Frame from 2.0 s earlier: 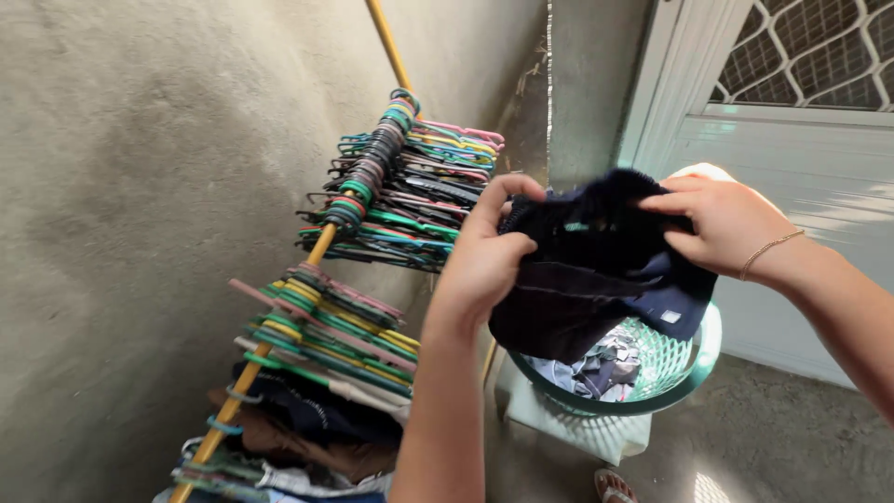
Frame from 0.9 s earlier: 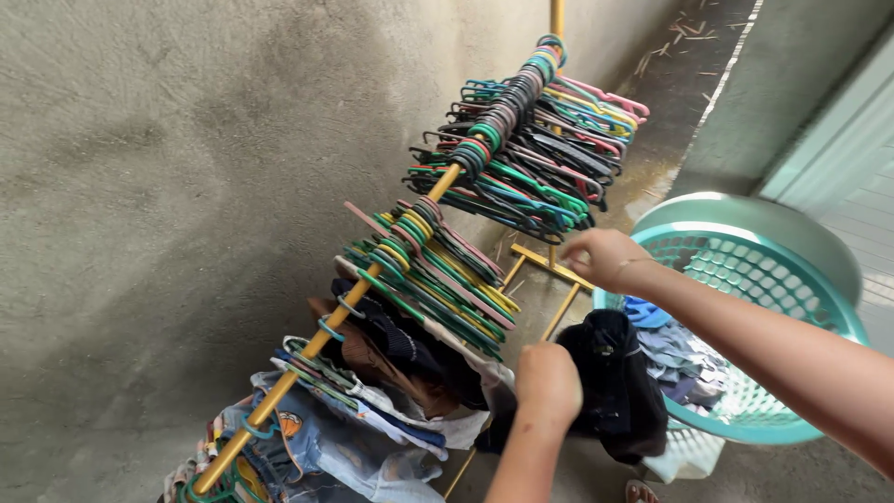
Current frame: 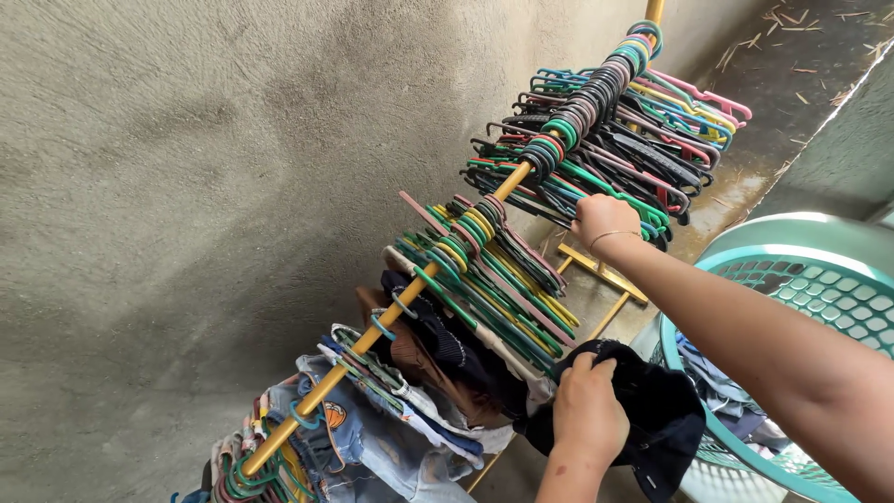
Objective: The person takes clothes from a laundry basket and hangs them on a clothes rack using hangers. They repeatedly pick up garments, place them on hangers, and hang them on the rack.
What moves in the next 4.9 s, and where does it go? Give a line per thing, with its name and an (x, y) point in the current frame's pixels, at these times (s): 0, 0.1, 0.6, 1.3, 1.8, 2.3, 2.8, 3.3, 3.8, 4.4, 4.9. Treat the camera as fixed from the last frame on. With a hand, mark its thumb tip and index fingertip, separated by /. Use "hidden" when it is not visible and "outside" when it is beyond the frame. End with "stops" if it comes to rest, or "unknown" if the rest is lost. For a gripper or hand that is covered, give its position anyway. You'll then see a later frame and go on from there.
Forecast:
navy shorts: (643, 412) (640, 409) (667, 433) (831, 443) (790, 443) (820, 460) (892, 488) outside (889, 465) (855, 437) (793, 459)
black plastic hanger: (552, 212) (548, 207) (657, 264) outside (827, 438) (805, 473) outside outside outside (890, 355) (859, 354)
left hand: (602, 395)/(611, 361) (599, 398)/(607, 360) (608, 401)/(628, 361) (744, 326)/(795, 298) (763, 335)/(742, 280) (778, 367)/(777, 322) (708, 344)/(730, 312) (745, 348)/(780, 329) (805, 358)/(796, 329) (694, 354)/(695, 330) (671, 374)/(676, 342)
right hand: (577, 226)/(582, 222) (572, 219)/(579, 209) (668, 304)/(659, 285) outside/(860, 400) (833, 452)/(794, 461) (845, 480)/(810, 454) outside outside outside outside outside/(884, 314)

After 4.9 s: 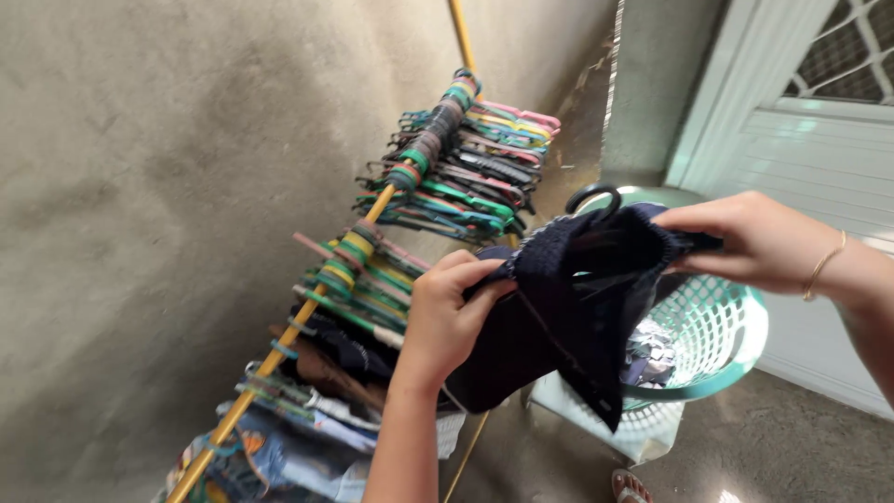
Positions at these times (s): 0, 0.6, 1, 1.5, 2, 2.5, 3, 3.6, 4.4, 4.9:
navy shorts: (573, 307) (599, 401) (519, 407) (395, 400) (376, 344) (365, 365) stops
black plastic hanger: (594, 235) (549, 317) (483, 329) (365, 322) (347, 321) hidden hidden hidden hidden hidden
gray shirt with white piping: hidden hidden (623, 319) (623, 319) (623, 319) (623, 319) (623, 319) (596, 273) (659, 177) (651, 236)
left hand: (509, 285)/(508, 264) (406, 340)/(386, 325) (367, 366)/(354, 355) (366, 413)/(344, 393) (412, 362)/(401, 359) (572, 304)/(572, 290) (569, 299)/(553, 277) (575, 303)/(552, 276) (574, 217)/(577, 210) (572, 251)/(570, 253)
right hand: (678, 262)/(648, 220) (674, 346)/(650, 336) (586, 379)/(581, 366) (426, 365)/(427, 350) (433, 367)/(424, 339) (636, 296)/(627, 293) (640, 338)/(626, 333) (584, 343)/(575, 345) (729, 217)/(731, 180) (745, 161)/(723, 143)

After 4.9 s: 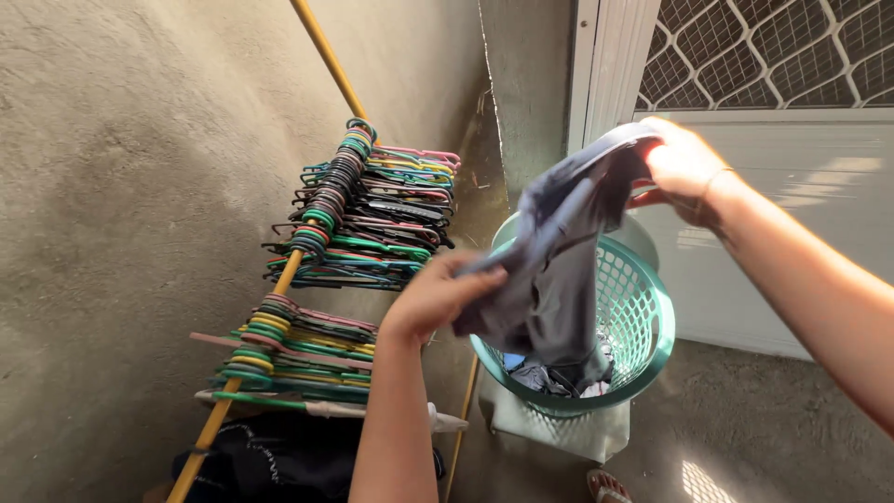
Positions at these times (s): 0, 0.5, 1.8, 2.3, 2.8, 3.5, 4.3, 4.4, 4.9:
gray shirt with white piping: (559, 265) (564, 290) (591, 252) (539, 268) (481, 316) (471, 332) (466, 352) (469, 351) (478, 334)
teal plastic hanger: hidden hidden hidden hidden (361, 274) (367, 264) (365, 263) (360, 266) (424, 235)
left hand: (499, 279)/(500, 280) (538, 279)/(535, 271) (504, 272)/(473, 256) (496, 260)/(492, 249) (524, 315)/(515, 307) (537, 337)/(531, 324) (536, 351)/(533, 342) (538, 348)/(534, 341) (520, 308)/(520, 304)
right hand: (635, 162)/(612, 149) (528, 180)/(587, 193) (638, 176)/(627, 171) (592, 209)/(591, 203) (421, 277)/(419, 274) (407, 269)/(412, 260) (405, 258)/(407, 253) (400, 259)/(401, 254) (479, 231)/(470, 229)

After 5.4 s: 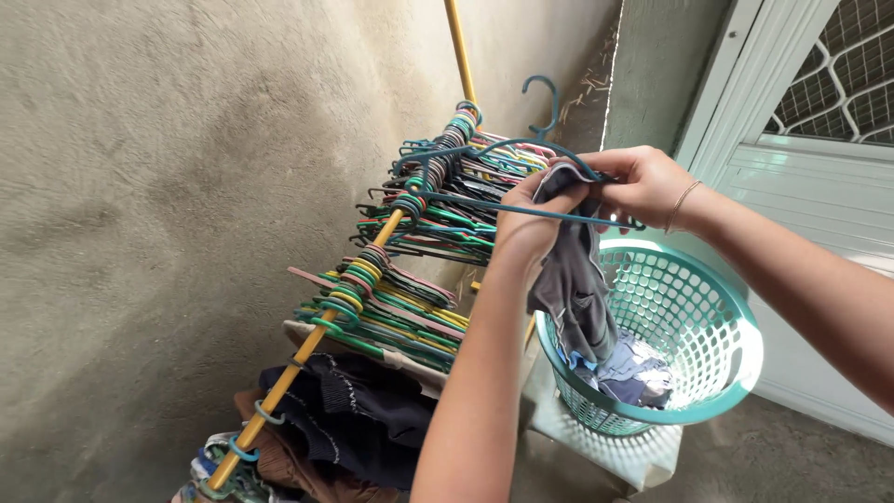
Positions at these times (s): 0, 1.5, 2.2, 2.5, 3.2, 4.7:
gray shirt with white piping: (570, 272) (540, 263) (558, 229) (541, 218) (443, 284) (411, 342)
teal plastic hanger: (520, 168) (556, 178) (540, 139) (502, 111) (298, 193) hidden
left hand: (578, 188)/(576, 173) (473, 210)/(462, 190) (469, 180)/(454, 170) (447, 169)/(433, 167) (271, 258)/(258, 264) (427, 367)/(425, 373)
right hand: (581, 188)/(559, 164) (641, 187)/(624, 152) (640, 88)/(618, 129) (618, 132)/(609, 83) (512, 203)/(493, 180) (440, 339)/(441, 331)

